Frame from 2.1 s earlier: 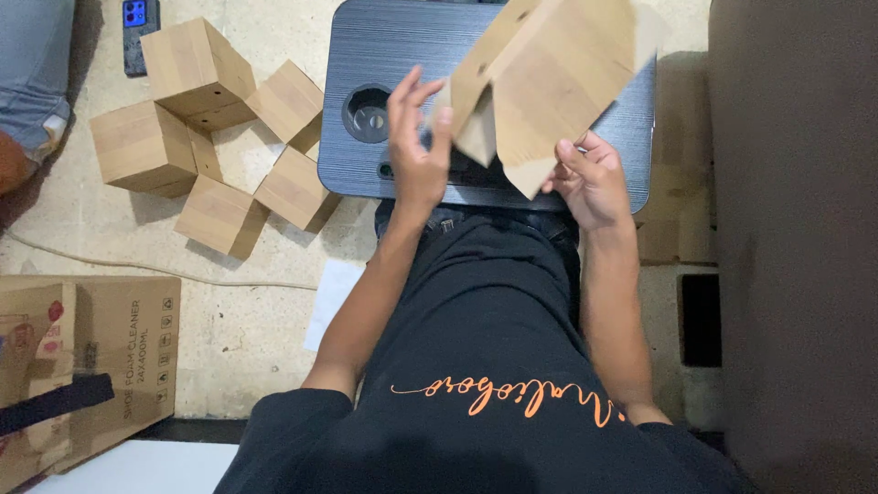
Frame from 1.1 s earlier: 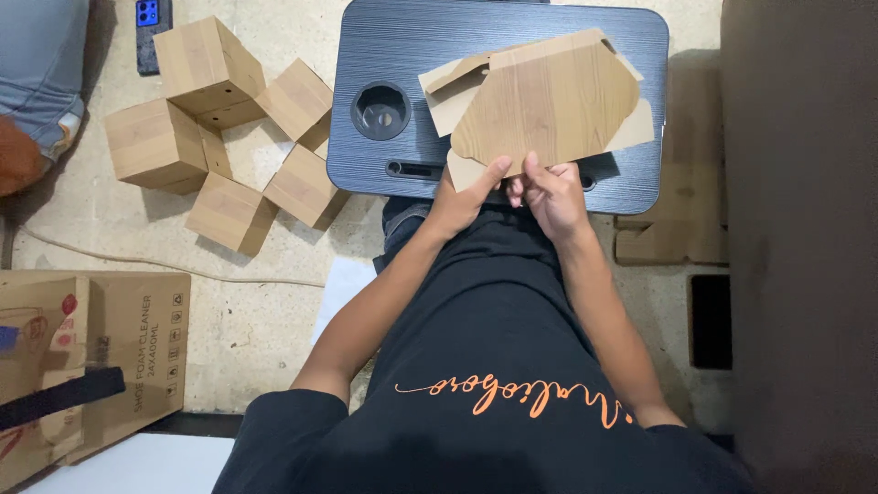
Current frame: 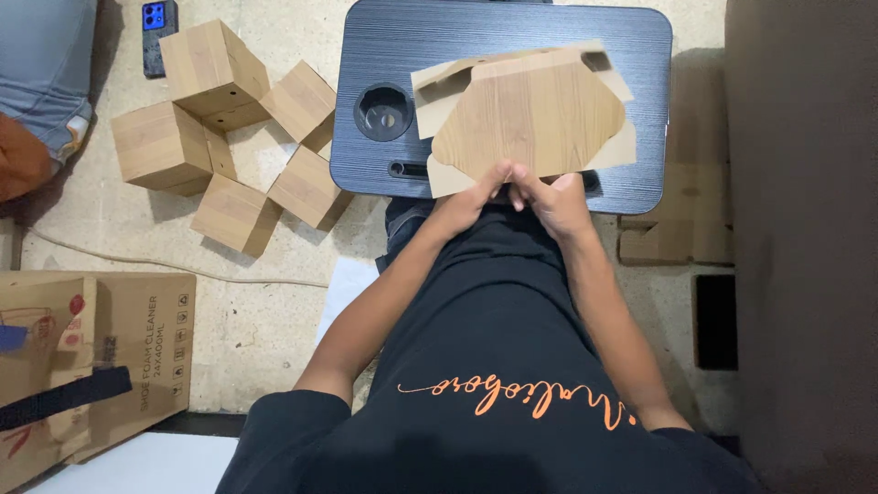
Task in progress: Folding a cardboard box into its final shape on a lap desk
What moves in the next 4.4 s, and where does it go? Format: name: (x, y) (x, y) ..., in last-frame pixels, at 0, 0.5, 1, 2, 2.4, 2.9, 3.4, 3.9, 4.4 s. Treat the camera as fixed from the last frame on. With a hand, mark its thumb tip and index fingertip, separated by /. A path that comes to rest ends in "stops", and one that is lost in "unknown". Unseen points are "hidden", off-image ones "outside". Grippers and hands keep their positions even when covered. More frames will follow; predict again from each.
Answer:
wood-grain cardboard box blank: (528, 115) (525, 116) (514, 124) (513, 121) (506, 123) (509, 117) (502, 118) (498, 126) (499, 115)
left hand: (518, 159)/(514, 192) (513, 148)/(505, 197) (516, 160)/(506, 174) (499, 169)/(494, 204) (500, 162)/(491, 204) (501, 167)/(490, 207) (498, 168)/(488, 205) (515, 165)/(511, 174) (486, 159)/(482, 202)
right hand: (515, 171)/(523, 173) (567, 148)/(523, 143) (522, 166)/(521, 180) (580, 143)/(533, 188) (548, 144)/(531, 183) (552, 152)/(528, 199) (584, 150)/(519, 195) (520, 170)/(528, 176) (560, 153)/(521, 197)

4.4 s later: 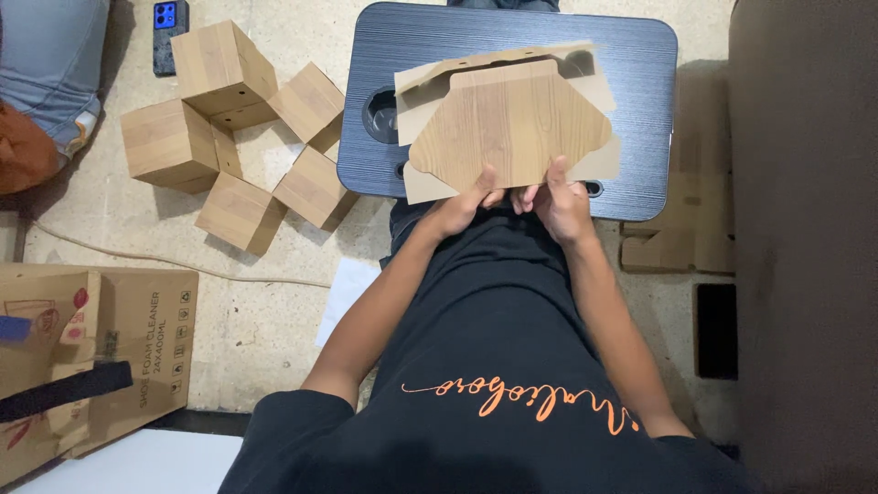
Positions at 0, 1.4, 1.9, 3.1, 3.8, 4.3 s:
wood-grain cardboard box blank: (508, 121) (542, 76) (565, 68) (506, 79) (528, 77) (531, 74)
left hand: (493, 163)/(488, 206) (503, 115)/(483, 88) (521, 89)/(505, 19) (429, 158)/(452, 167) (538, 146)/(533, 87) (536, 167)/(548, 146)
right hand: (566, 160)/(527, 202) (537, 158)/(562, 120) (540, 156)/(556, 119) (554, 166)/(571, 131) (568, 169)/(549, 152) (545, 179)/(544, 174)

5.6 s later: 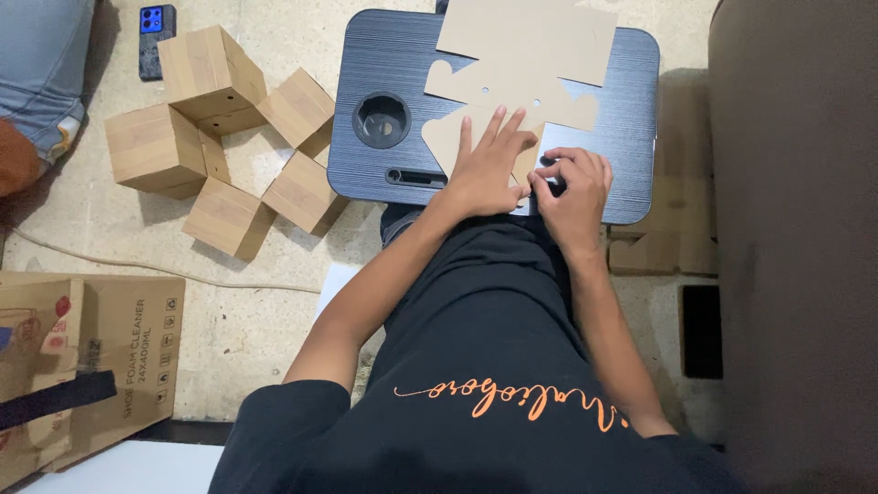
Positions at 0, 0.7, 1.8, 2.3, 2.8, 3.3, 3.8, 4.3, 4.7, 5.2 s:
left hand: (526, 193)/(532, 142) (529, 175)/(533, 144) (525, 190)/(530, 148) (530, 167)/(522, 154) (521, 163)/(522, 133) (520, 160)/(529, 105) (517, 162)/(517, 117) (516, 163)/(516, 124) (518, 163)/(532, 141) (519, 162)/(535, 149)
right hand: (531, 174)/(538, 177) (534, 170)/(541, 170) (549, 119)/(555, 122) (553, 151)/(583, 127) (556, 162)/(580, 139) (528, 164)/(530, 132) (604, 10)/(608, 18) (619, 25)/(635, 10) (539, 132)/(554, 133) (540, 128)/(559, 135)

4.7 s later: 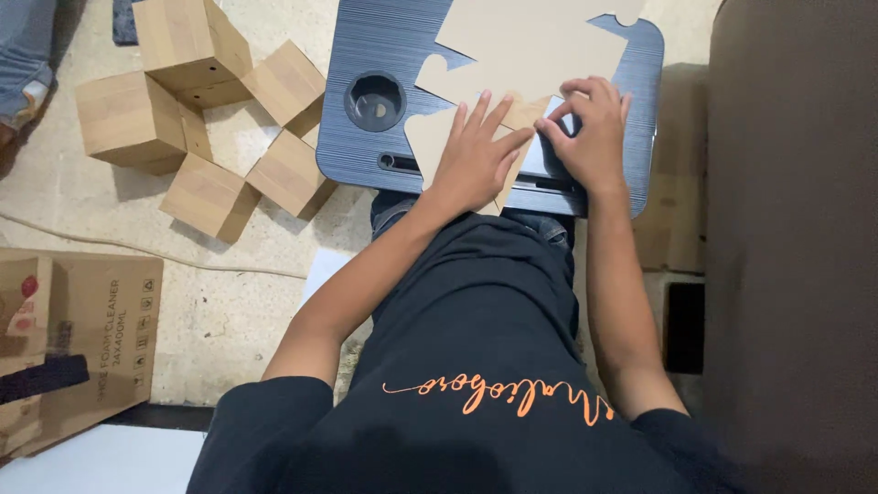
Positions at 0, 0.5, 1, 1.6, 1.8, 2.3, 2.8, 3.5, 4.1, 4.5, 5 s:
wood-grain cardboard box blank: (519, 66) (517, 78) (516, 77) (515, 78) (515, 77) (515, 78) (524, 80) (530, 82) (532, 79) (530, 81) (535, 88)
left hand: (516, 155)/(532, 132) (517, 154)/(535, 141) (517, 154)/(535, 141) (519, 152)/(535, 139) (526, 156)/(535, 138) (534, 175)/(531, 142) (513, 184)/(523, 139) (501, 200)/(518, 142) (510, 191)/(517, 140) (510, 193)/(516, 143) (506, 192)/(514, 148)
right hand: (540, 123)/(555, 125) (541, 119)/(560, 128) (547, 94)/(564, 99) (548, 85)/(563, 93) (537, 115)/(552, 88) (553, 90)/(569, 69) (572, 80)/(621, 49) (594, 76)/(621, 62) (592, 83)/(611, 71) (598, 83)/(618, 70) (642, 70)/(641, 63)

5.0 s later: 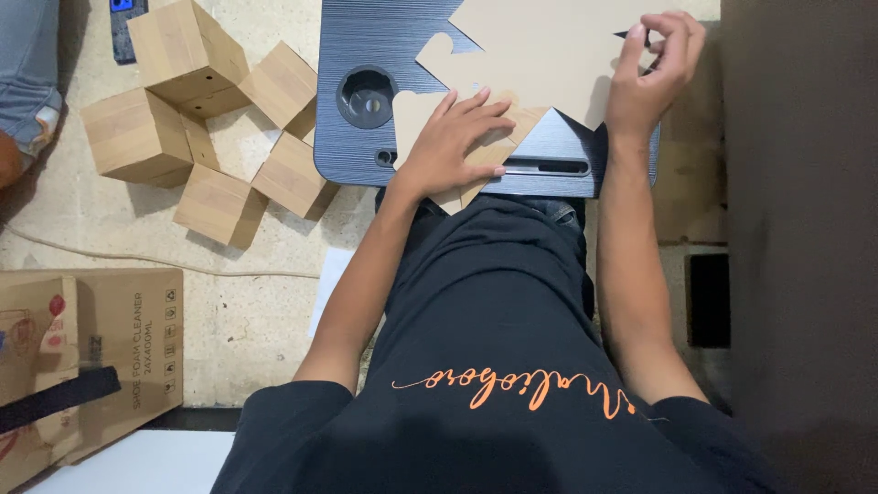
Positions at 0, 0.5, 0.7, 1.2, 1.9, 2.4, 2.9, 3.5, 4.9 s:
wood-grain cardboard box blank: (528, 62) (516, 60) (498, 60) (483, 59) (485, 69) (484, 69) (483, 72) (476, 80) (479, 83)
left hand: (507, 174)/(512, 128) (495, 165)/(505, 127) (485, 160)/(507, 121) (562, 31)/(583, 8) (533, 105)/(541, 46) (532, 106)/(540, 35) (528, 111)/(538, 48) (519, 124)/(530, 63) (522, 119)/(529, 60)
right hand: (641, 30)/(640, 23) (576, 58)/(617, 10) (516, 105)/(530, 62) (524, 110)/(527, 59) (538, 89)/(549, 87) (544, 79)/(561, 86) (554, 72)/(570, 79) (571, 62)/(582, 69) (531, 95)/(550, 93)

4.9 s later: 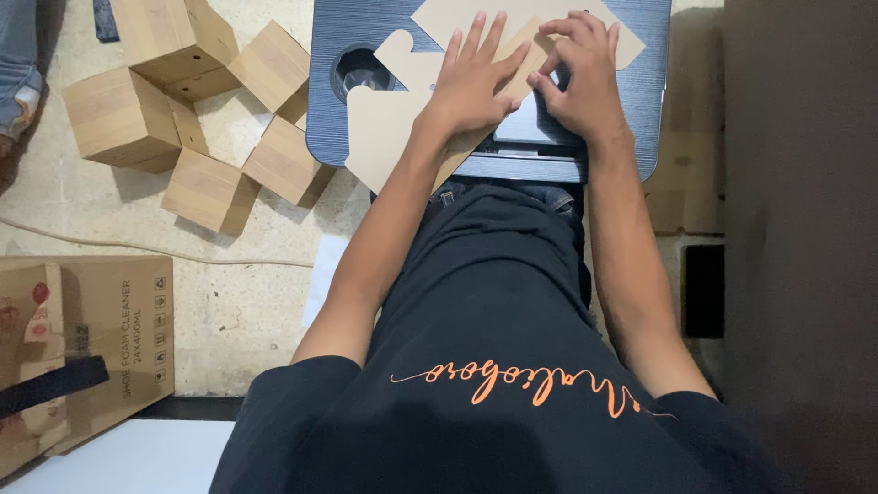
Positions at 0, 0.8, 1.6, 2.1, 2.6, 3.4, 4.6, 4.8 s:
wood-grain cardboard box blank: (477, 66) (475, 65) (449, 67) (443, 60) (456, 59) (462, 57) stops
left hand: (521, 105)/(529, 43) (524, 104)/(531, 43) (478, 138)/(531, 67) (477, 136)/(535, 77) (530, 154)/(558, 97) (542, 148)/(547, 144) (542, 142)/(542, 142) (547, 149)/(536, 139)
right hand: (530, 80)/(550, 78) (579, 40)/(588, 49) (591, 155)/(598, 107) (579, 145)/(578, 107) (581, 119)/(598, 112) (560, 127)/(593, 113) (592, 124)/(596, 98) (575, 124)/(583, 96)

